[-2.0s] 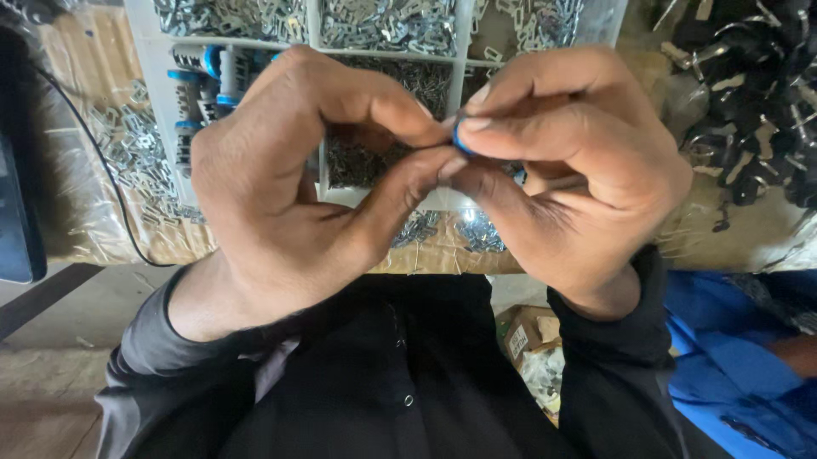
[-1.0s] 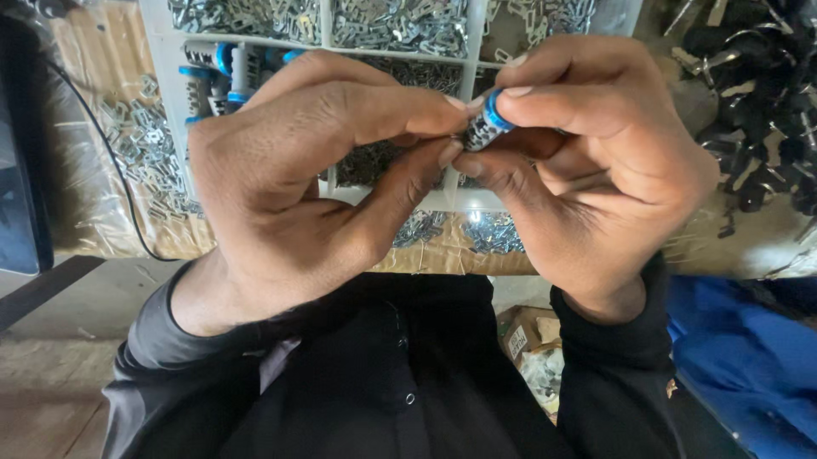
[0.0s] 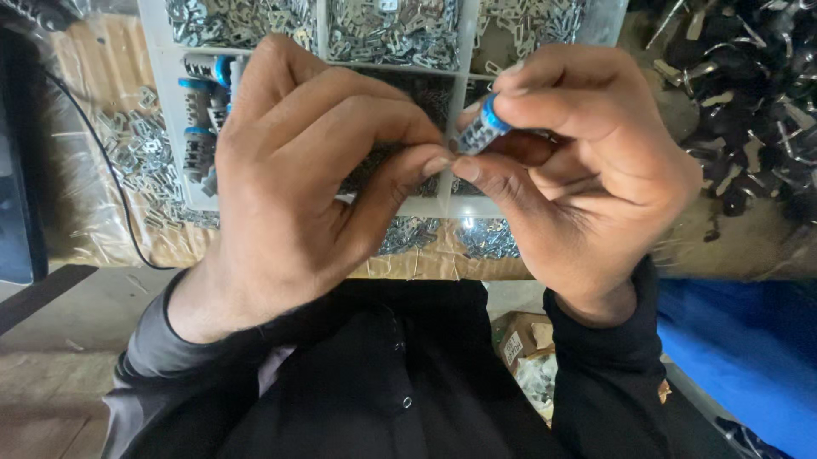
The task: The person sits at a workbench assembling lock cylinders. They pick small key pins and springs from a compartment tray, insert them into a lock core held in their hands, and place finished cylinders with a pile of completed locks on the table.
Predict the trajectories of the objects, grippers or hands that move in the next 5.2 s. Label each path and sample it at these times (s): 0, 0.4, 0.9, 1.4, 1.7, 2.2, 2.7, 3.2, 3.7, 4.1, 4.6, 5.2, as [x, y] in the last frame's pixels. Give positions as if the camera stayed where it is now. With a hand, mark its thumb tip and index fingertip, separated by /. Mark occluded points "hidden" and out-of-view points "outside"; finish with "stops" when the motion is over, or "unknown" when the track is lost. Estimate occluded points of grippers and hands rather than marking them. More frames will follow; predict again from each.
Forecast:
grey lock core with blue cap: [483, 128] [470, 137] [490, 116] [480, 155] [492, 133] [518, 196] [465, 336] [444, 327] [574, 337] [552, 226] [579, 290] [546, 221]
pair of black-headed keys on a ring: hidden hidden hidden hidden hidden hidden hidden outside [538, 343] [487, 291] [506, 280] [529, 268]
left hand: [426, 147]/[413, 136] [412, 166]/[411, 154] [425, 132]/[433, 113] [447, 154]/[406, 136] [420, 151]/[402, 131] [356, 241]/[388, 207] [810, 35]/outside [782, 178]/outside [469, 294]/[491, 285] [451, 255]/[458, 247] [398, 307]/[409, 300] [467, 256]/[487, 247]
right hand: [469, 152]/[508, 95] [467, 158]/[494, 121] [475, 149]/[519, 82] [457, 175]/[511, 135] [468, 160]/[523, 109] [506, 222]/[557, 174] [451, 349]/[478, 326] [433, 339]/[461, 320] [543, 338]/[594, 330] [519, 231]/[581, 223] [549, 301]/[604, 291] [517, 233]/[570, 221]

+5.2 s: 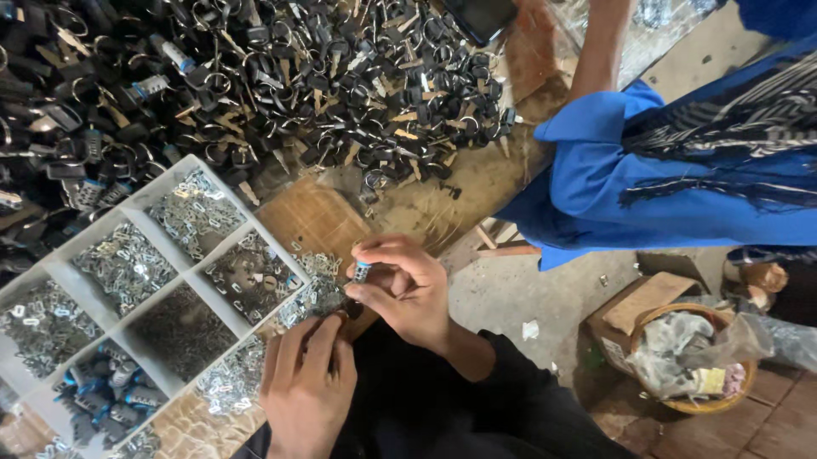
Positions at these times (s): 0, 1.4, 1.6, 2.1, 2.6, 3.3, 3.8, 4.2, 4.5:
grey lock core with blue cap: [361, 272] [364, 288] [376, 286] [414, 264] [394, 365] [386, 374] [379, 388] [364, 386] [370, 384]
pair of black-headed keys on a ring: [349, 310] [354, 288] stops
left hand: [334, 335]/[332, 319] [288, 403]/[260, 411] [293, 391]/[264, 395] [291, 428]/[259, 405] [309, 413]/[310, 398] [315, 374]/[300, 336] [325, 390]/[320, 362] [306, 441]/[297, 427] [323, 439]/[318, 426]
right hand: [359, 292]/[366, 260] [356, 302]/[371, 275] [365, 303]/[383, 276] [409, 288]/[417, 249] [396, 388]/[394, 346] [391, 395]/[387, 356] [381, 411]/[374, 371] [374, 413]/[359, 368] [376, 409]/[362, 366]

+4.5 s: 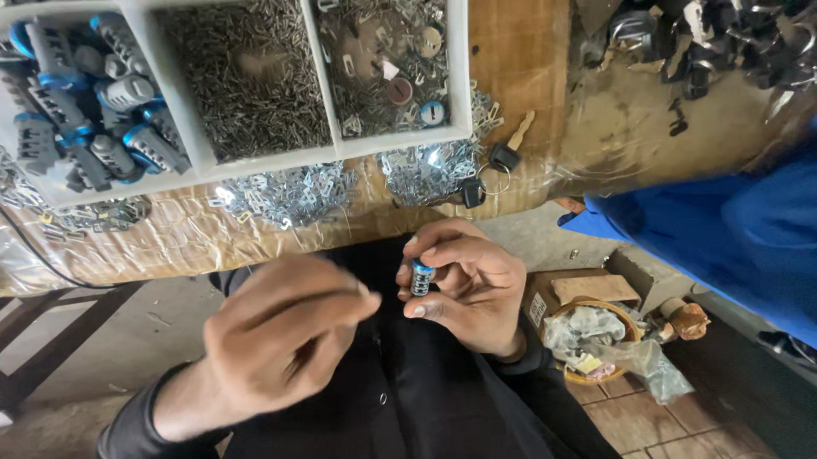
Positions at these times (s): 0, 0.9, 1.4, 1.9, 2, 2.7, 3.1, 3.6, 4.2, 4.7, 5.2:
grey lock core with blue cap: [421, 279] [383, 286] [448, 293] [378, 293] [365, 287] [319, 326] [357, 288] [329, 337] [392, 298] [375, 321] [448, 291]
left hand: [348, 312]/[357, 303] [355, 303]/[354, 293] [364, 236]/[380, 205] [356, 293]/[342, 289] [334, 309]/[326, 291] [204, 280]/[198, 256] [277, 298]/[258, 297] [322, 349]/[307, 302] [248, 255]/[235, 248] [356, 344]/[366, 326] [365, 251]/[382, 233]
right hand: [410, 305]/[425, 257] [381, 309]/[382, 273] [445, 315]/[455, 273] [380, 318]/[380, 275] [366, 318]/[368, 278] [327, 354]/[313, 306] [356, 318]/[360, 268] [339, 360]/[324, 315] [391, 325]/[398, 273] [380, 334]/[379, 303] [444, 320]/[458, 277]

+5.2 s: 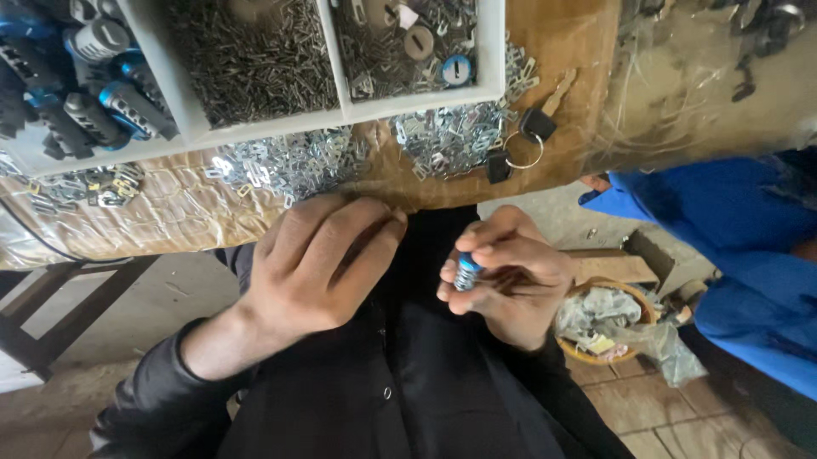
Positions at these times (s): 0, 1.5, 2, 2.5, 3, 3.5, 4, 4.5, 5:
grey lock core with blue cap: [466, 272] [398, 276] [355, 265] [565, 243] [357, 275] hidden hidden hidden hidden
pair of black-headed keys on a ring: [523, 142] [523, 142] [523, 142] [530, 135] [269, 325] hidden hidden hidden hidden
left hand: [377, 227]/[396, 208] [219, 218]/[219, 218] [340, 287]/[323, 281] [484, 200]/[515, 146] [310, 306]/[286, 298] [98, 102]/[5, 40] [182, 73]/[156, 50] [255, 9]/outside [278, 18]/outside
right hand: [461, 302]/[477, 256] [397, 307]/[406, 243] [356, 297]/[357, 250] [569, 263]/[573, 238] [369, 268]/[351, 254] [325, 267]/[329, 124] [277, 26]/outside outside outside

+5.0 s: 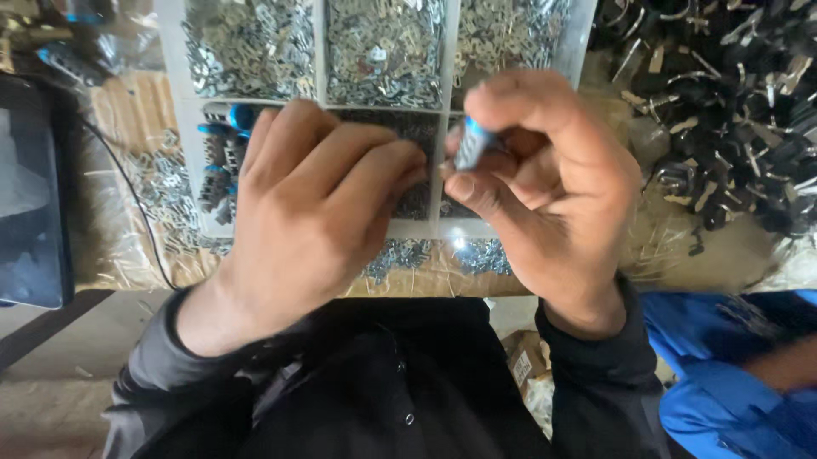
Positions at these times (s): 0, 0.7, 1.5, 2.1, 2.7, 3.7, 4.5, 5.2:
grey lock core with blue cap: [472, 144] [446, 173] [456, 157] [468, 147] [449, 174] [457, 150] [443, 178] [439, 185]
left hand: [410, 176]/[403, 163] [413, 186]/[398, 152] [400, 160]/[398, 150] [417, 171]/[419, 159] [411, 190]/[398, 170] [398, 172]/[408, 161] [413, 185]/[375, 180] [399, 181]/[347, 155]
right hand: [453, 176]/[481, 110] [446, 184]/[463, 147] [449, 173]/[473, 121] [457, 171]/[495, 109] [446, 183]/[466, 146] [454, 171]/[480, 115] [446, 188]/[464, 154] [437, 194]/[454, 165]

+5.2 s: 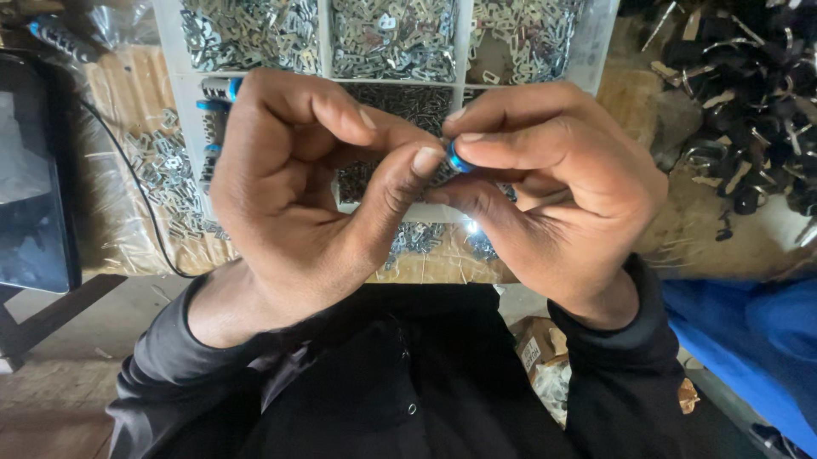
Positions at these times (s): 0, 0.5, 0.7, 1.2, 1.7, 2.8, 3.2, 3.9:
grey lock core with blue cap: [452, 163] [479, 117] [469, 132] [462, 150] [457, 163] [472, 125] [460, 151] [479, 133]
left hand: [409, 159]/[354, 131] [405, 141]/[413, 129] [422, 130]/[403, 110] [414, 146]/[398, 125] [421, 177]/[391, 165] [414, 161]/[404, 155] [438, 168]/[416, 159] [436, 168]/[422, 156]
right hand: [449, 173]/[468, 142] [467, 147]/[505, 75] [463, 161]/[499, 91] [463, 163]/[493, 118] [454, 171]/[481, 139] [465, 152]/[498, 91] [456, 171]/[481, 135] [472, 157]/[503, 98]

